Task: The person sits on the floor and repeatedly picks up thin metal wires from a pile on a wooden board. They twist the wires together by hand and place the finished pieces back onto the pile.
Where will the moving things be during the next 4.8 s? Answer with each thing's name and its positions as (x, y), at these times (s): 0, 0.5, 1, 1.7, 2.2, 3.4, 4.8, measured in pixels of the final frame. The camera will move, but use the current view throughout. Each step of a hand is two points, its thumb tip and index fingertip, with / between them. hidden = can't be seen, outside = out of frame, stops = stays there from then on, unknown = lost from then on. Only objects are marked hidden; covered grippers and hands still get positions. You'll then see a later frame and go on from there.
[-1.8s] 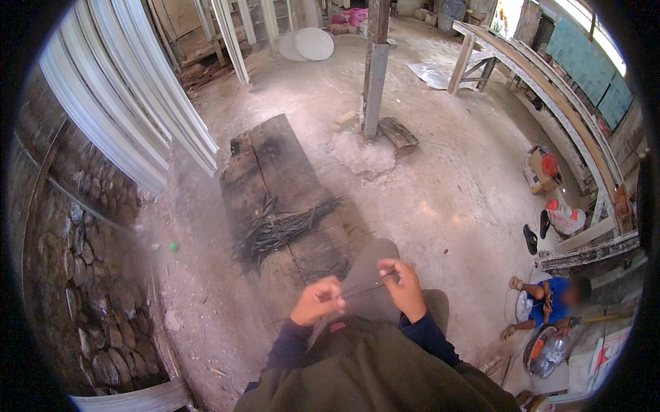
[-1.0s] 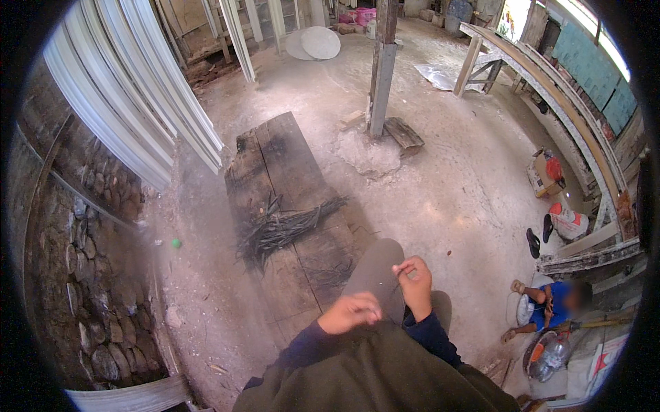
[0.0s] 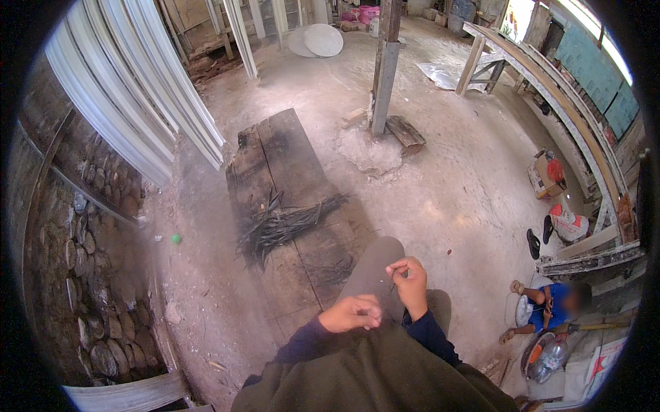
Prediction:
thin dark wire strip: (388, 294) (342, 291) (386, 289) (396, 286) (352, 286) (338, 277) hidden
left hand: (378, 326)/(376, 322) (328, 268)/(326, 264) (380, 315)/(379, 313) (383, 309)/(385, 308) (339, 267)/(335, 265) (320, 253)/(317, 252) (272, 238)/(266, 231)
right hand: (389, 273)/(391, 271) (364, 323)/(362, 318) (390, 266)/(394, 258) (394, 269)/(398, 269) (377, 317)/(374, 312) (352, 299)/(358, 299) (331, 269)/(331, 266)

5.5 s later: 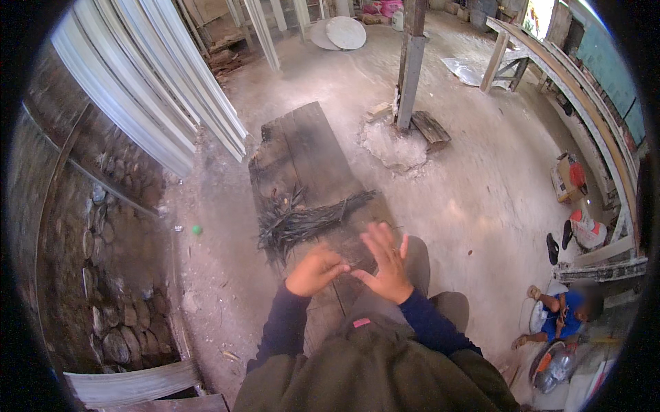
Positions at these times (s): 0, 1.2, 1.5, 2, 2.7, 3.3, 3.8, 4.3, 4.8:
thin dark wire strip: (345, 266) (389, 257) (392, 254) (394, 251) (372, 277) (377, 265) (384, 282) (386, 283) (380, 283)
left hand: (344, 266)/(343, 262) (369, 272)/(372, 272) (378, 277)/(378, 273) (378, 279)/(378, 275) (365, 271)/(363, 279) (373, 280)/(371, 278) (381, 288)/(374, 274) (379, 297)/(379, 276) (376, 294)/(371, 268)
right hand: (357, 266)/(364, 241) (386, 277)/(384, 273) (387, 273)/(388, 270) (388, 273)/(387, 272) (379, 294)/(373, 288) (385, 284)/(382, 279) (390, 290)/(388, 285) (393, 285)/(389, 280) (387, 285)/(386, 282)

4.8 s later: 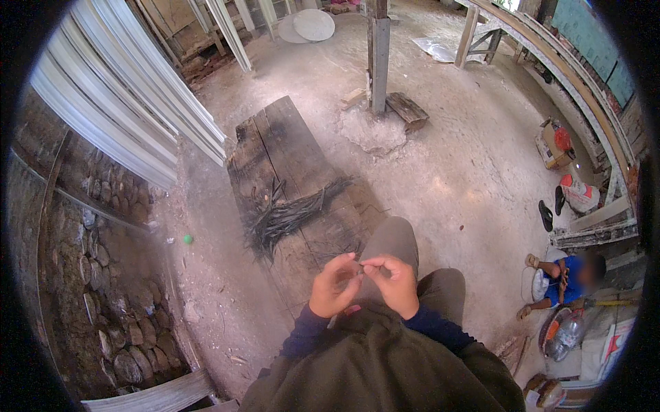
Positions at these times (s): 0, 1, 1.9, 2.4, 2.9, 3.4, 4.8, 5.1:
thin dark wire strip: (361, 267) (366, 267) (356, 265) (369, 262) (371, 254) (380, 263) (355, 260) (361, 266)
left hand: (358, 279)/(349, 253) (360, 268)/(360, 263) (342, 255)/(344, 255) (365, 279)/(363, 264) (347, 259)/(343, 259) (358, 286)/(349, 285) (330, 254)/(328, 255) (344, 259)/(342, 259)
right hand: (369, 269)/(368, 265) (373, 269)/(365, 266) (361, 280)/(367, 273) (382, 258)/(380, 252) (396, 264)/(391, 253) (404, 242)/(401, 229) (391, 278)/(388, 275) (380, 287)/(381, 283)

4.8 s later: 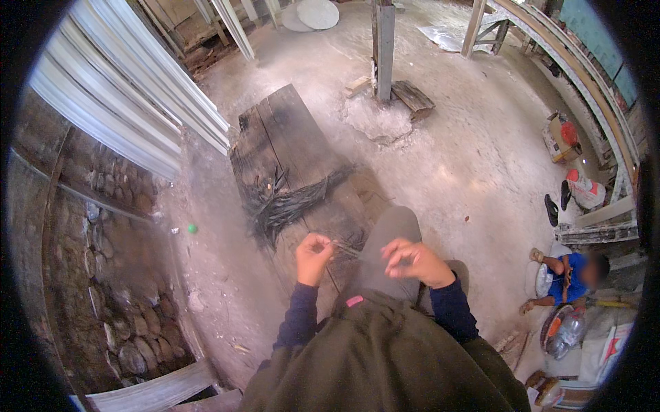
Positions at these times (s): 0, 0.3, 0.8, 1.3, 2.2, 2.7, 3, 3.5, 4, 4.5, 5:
thin dark wire strip: (357, 250) (362, 256) (380, 248) (365, 253) (363, 252) (383, 246) (345, 260) (392, 259) (360, 247) (370, 251) (393, 264)
left hand: (331, 244)/(329, 245) (345, 249)/(344, 249) (351, 262)/(347, 261) (344, 248)/(344, 247) (342, 246)/(343, 245) (354, 266)/(356, 259) (330, 239)/(330, 234) (385, 281)/(386, 280) (332, 247)/(330, 244) (360, 259)/(361, 257) (381, 296)/(378, 291)
right hand: (393, 269)/(390, 267) (382, 279)/(382, 275) (405, 236)/(408, 233) (382, 273)/(386, 269) (384, 273)/(384, 269) (407, 237)/(407, 231) (375, 298)/(369, 293) (397, 240)/(400, 239) (392, 259)/(390, 253) (383, 256)/(389, 254) (401, 233)/(400, 221)

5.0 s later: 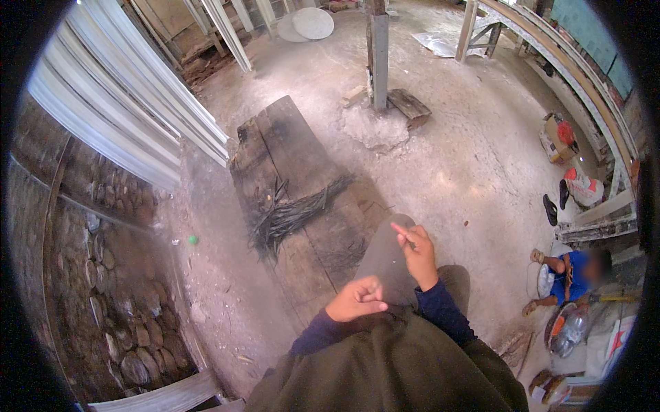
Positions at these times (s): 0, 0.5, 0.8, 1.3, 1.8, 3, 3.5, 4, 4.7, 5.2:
thin dark wire strip: (393, 270) (345, 267) (360, 270) (409, 257) (383, 253) hidden hidden hidden hidden hidden
thin dark wire strip: hidden hidden hidden hidden hidden hidden (291, 204) (305, 207) (358, 243) (363, 243)
left hand: (382, 302)/(379, 297) (330, 243)/(328, 245) (346, 251)/(345, 250) (404, 301)/(401, 295) (364, 278)/(363, 273) (300, 232)/(294, 226) (299, 213)/(294, 210) (312, 226)/(306, 226) (356, 264)/(354, 262) (361, 271)/(356, 270)
right hand: (400, 239)/(399, 228) (373, 306)/(369, 300) (375, 293)/(377, 286) (412, 227)/(416, 220) (398, 237)/(396, 227) (349, 256)/(349, 249) (353, 252)/(352, 247) (343, 253)/(343, 243) (365, 264)/(366, 263) (373, 270)/(377, 266)

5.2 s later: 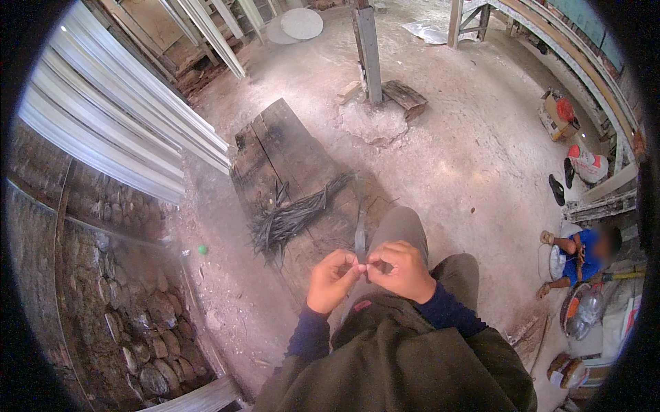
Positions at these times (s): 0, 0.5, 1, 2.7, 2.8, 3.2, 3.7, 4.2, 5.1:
thin dark wire strip: (361, 240) (363, 254) (363, 243) (366, 246) (368, 246) (391, 235) (370, 248) (367, 246) (356, 245)
left hand: (361, 268)/(356, 268) (366, 274)/(362, 271) (290, 266)/(297, 260) (305, 248)/(307, 234) (300, 247)/(301, 233) (314, 251)/(312, 249) (364, 255)/(366, 253) (367, 256)/(368, 255) (356, 251)/(359, 253)
right hand: (372, 266)/(376, 262) (374, 267)/(378, 263) (402, 236)/(405, 233) (429, 247)/(431, 254) (434, 245)/(437, 253) (489, 224)/(478, 224) (390, 248)/(388, 244) (375, 259)/(377, 254) (374, 269)/(364, 265)

